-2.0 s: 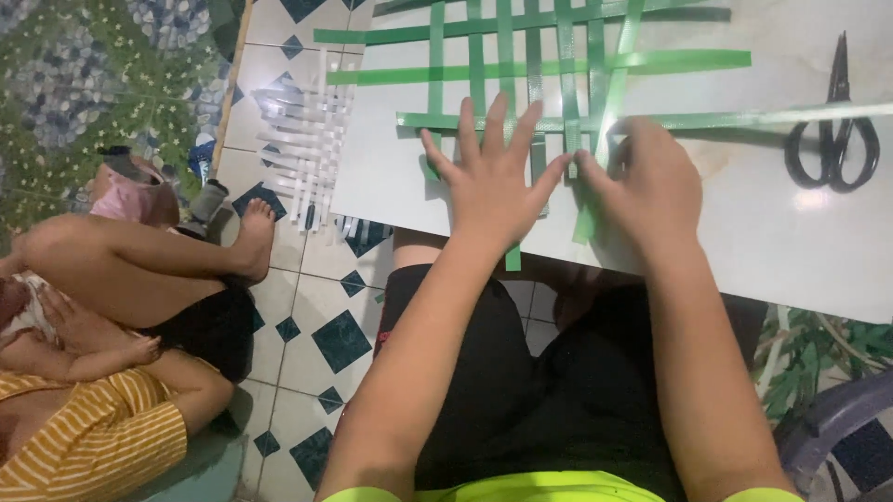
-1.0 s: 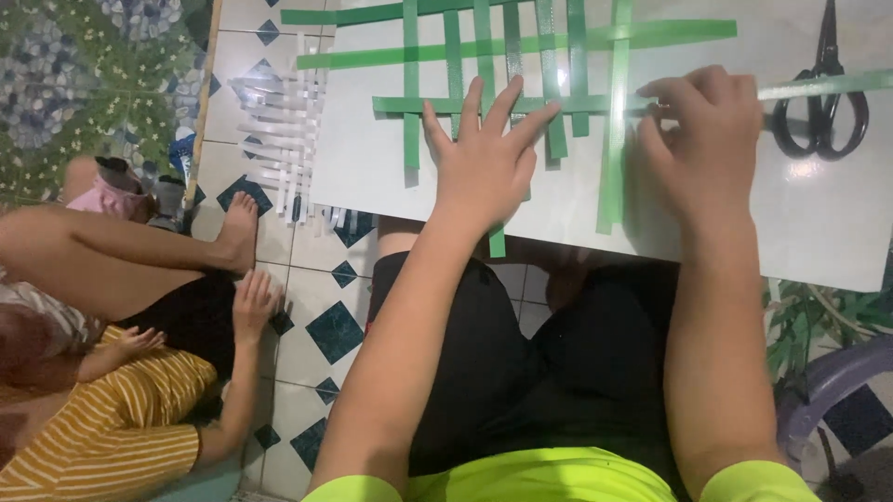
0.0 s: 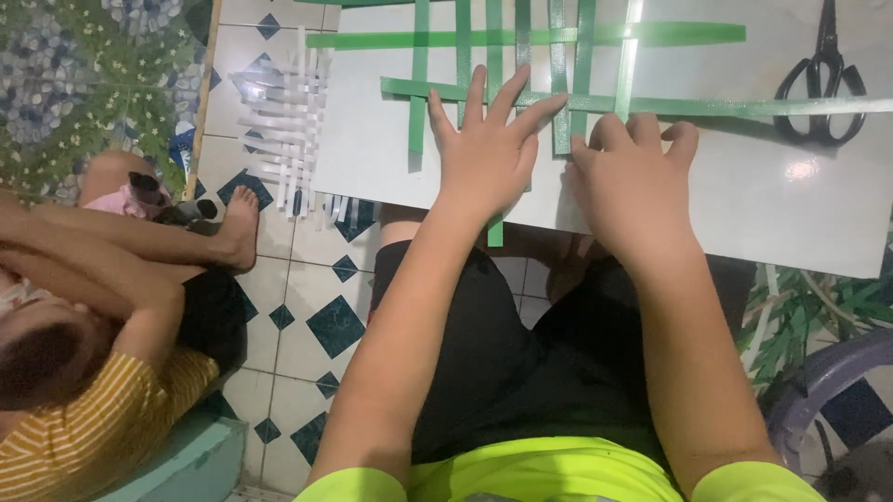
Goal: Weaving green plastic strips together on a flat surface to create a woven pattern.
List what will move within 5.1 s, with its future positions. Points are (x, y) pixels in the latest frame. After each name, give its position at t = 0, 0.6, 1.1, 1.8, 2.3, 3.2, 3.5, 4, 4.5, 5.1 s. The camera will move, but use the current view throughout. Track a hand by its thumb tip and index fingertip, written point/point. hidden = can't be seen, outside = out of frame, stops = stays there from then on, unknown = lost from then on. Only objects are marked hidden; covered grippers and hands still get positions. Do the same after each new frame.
left hand: (533, 132)/(563, 95) (531, 132)/(561, 98) (532, 131)/(559, 101) (531, 131)/(561, 99) (532, 132)/(562, 101) (532, 137)/(560, 94) (536, 126)/(528, 69) (535, 120)/(508, 66) stops
right hand: (576, 164)/(582, 151) (587, 171)/(592, 174) (666, 125)/(664, 113) (662, 106)/(663, 91) stops

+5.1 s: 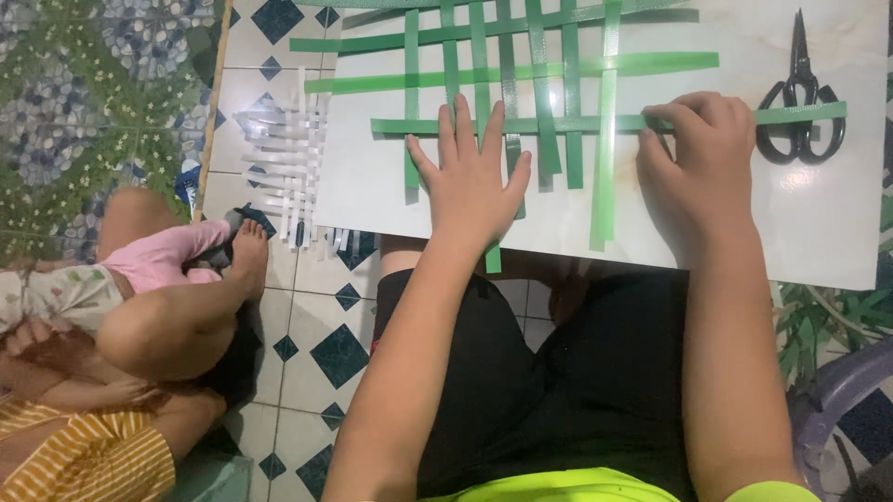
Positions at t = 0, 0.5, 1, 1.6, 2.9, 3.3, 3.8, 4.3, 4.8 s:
dark green plastic strip: (611, 124) (622, 122) (617, 121) (595, 120) (576, 120) stops
left hand: (523, 152)/(497, 101) (533, 173)/(560, 135) (534, 160)/(541, 108) stops
right hand: (652, 135)/(646, 117) (593, 158)/(582, 114) (658, 127)/(659, 118) (624, 127)/(620, 109) (623, 124)/(633, 114) stops

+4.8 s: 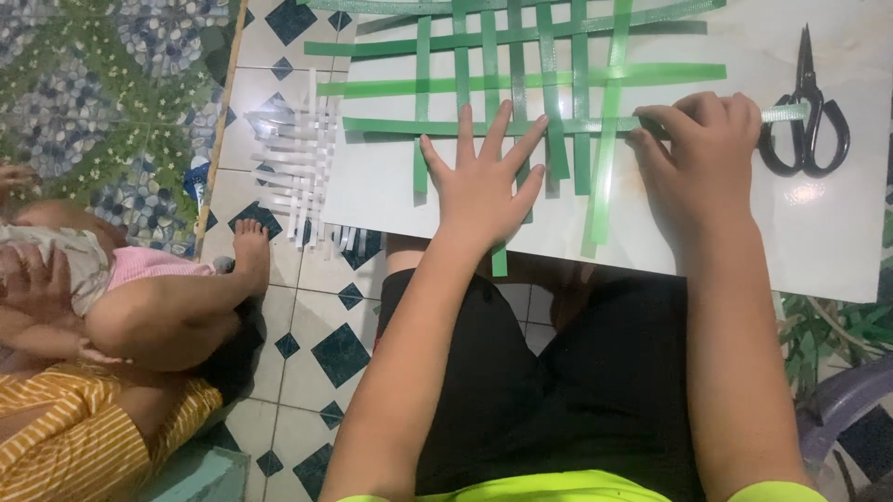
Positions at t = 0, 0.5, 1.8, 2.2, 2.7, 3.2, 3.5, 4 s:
dark green plastic strip: (579, 125) (570, 137) (525, 170) (522, 170) (523, 169) (524, 169) (524, 169) (584, 136)
left hand: (542, 165)/(544, 117) (532, 171)/(541, 125) (481, 195)/(504, 154) (478, 183)/(508, 151) (481, 195)/(505, 154) (481, 193)/(504, 153) (481, 193)/(506, 150) (553, 171)/(557, 120)
right hand: (631, 129)/(634, 122) (629, 149)/(631, 139) (568, 206)/(579, 198) (568, 200)/(587, 209) (565, 204)/(578, 195) (566, 202)/(580, 191) (565, 201)/(580, 192) (640, 143)/(646, 136)

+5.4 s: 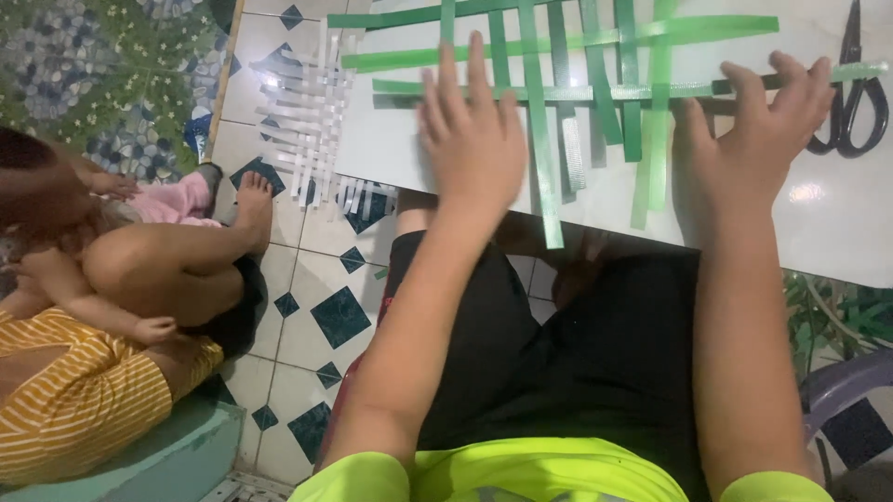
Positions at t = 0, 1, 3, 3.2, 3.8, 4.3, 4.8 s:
dark green plastic strip: (628, 92) (617, 93) hidden (831, 26) (687, 27) (644, 52) (641, 50)
woven green strip lattice: (547, 28) (547, 28) (547, 28) (542, 6) (506, 23) (496, 33) (495, 31)
light green plastic strip: (661, 39) (661, 39) (661, 39) (663, 13) (576, 102) (567, 115) (563, 116)
left hand: (508, 95)/(467, 37) (509, 124)/(476, 71) (554, 138)/(563, 101) (520, 134)/(544, 119) (439, 73)/(406, 43) (452, 67)/(422, 24) (452, 68)/(423, 24)
right hand: (690, 101)/(719, 79) (685, 105)/(694, 87) (891, 154)/outside (794, 121)/(790, 101) (709, 126)/(717, 117) (693, 134)/(693, 149) (690, 146)/(694, 165)

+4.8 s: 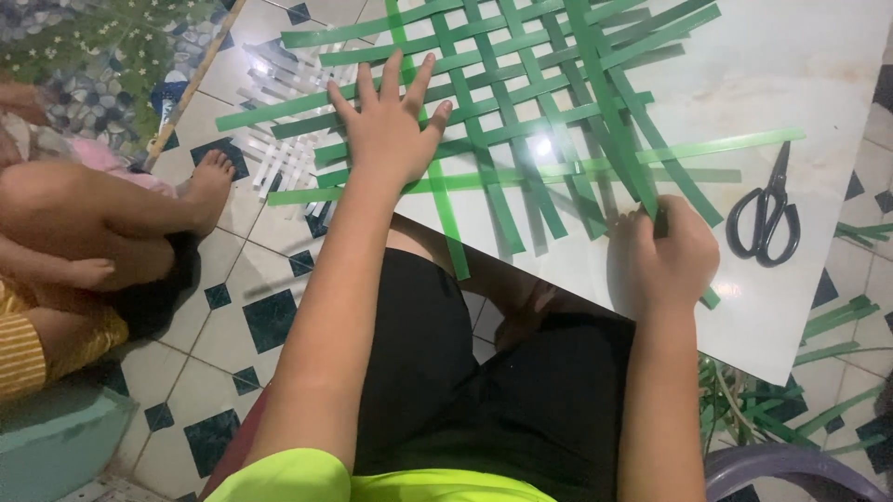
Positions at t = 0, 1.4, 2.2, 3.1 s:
dark green plastic strip: (618, 132) (622, 132) (662, 140) (736, 89)
light green plastic strip: (544, 173) (544, 173) (544, 173) (525, 165)
left hand: (449, 103)/(431, 56) (450, 101)/(431, 54) (448, 100)/(430, 55) (455, 103)/(447, 77)
right hand: (645, 226)/(645, 243) (647, 223)/(649, 233) (678, 217)/(677, 208) (678, 124)/(688, 113)

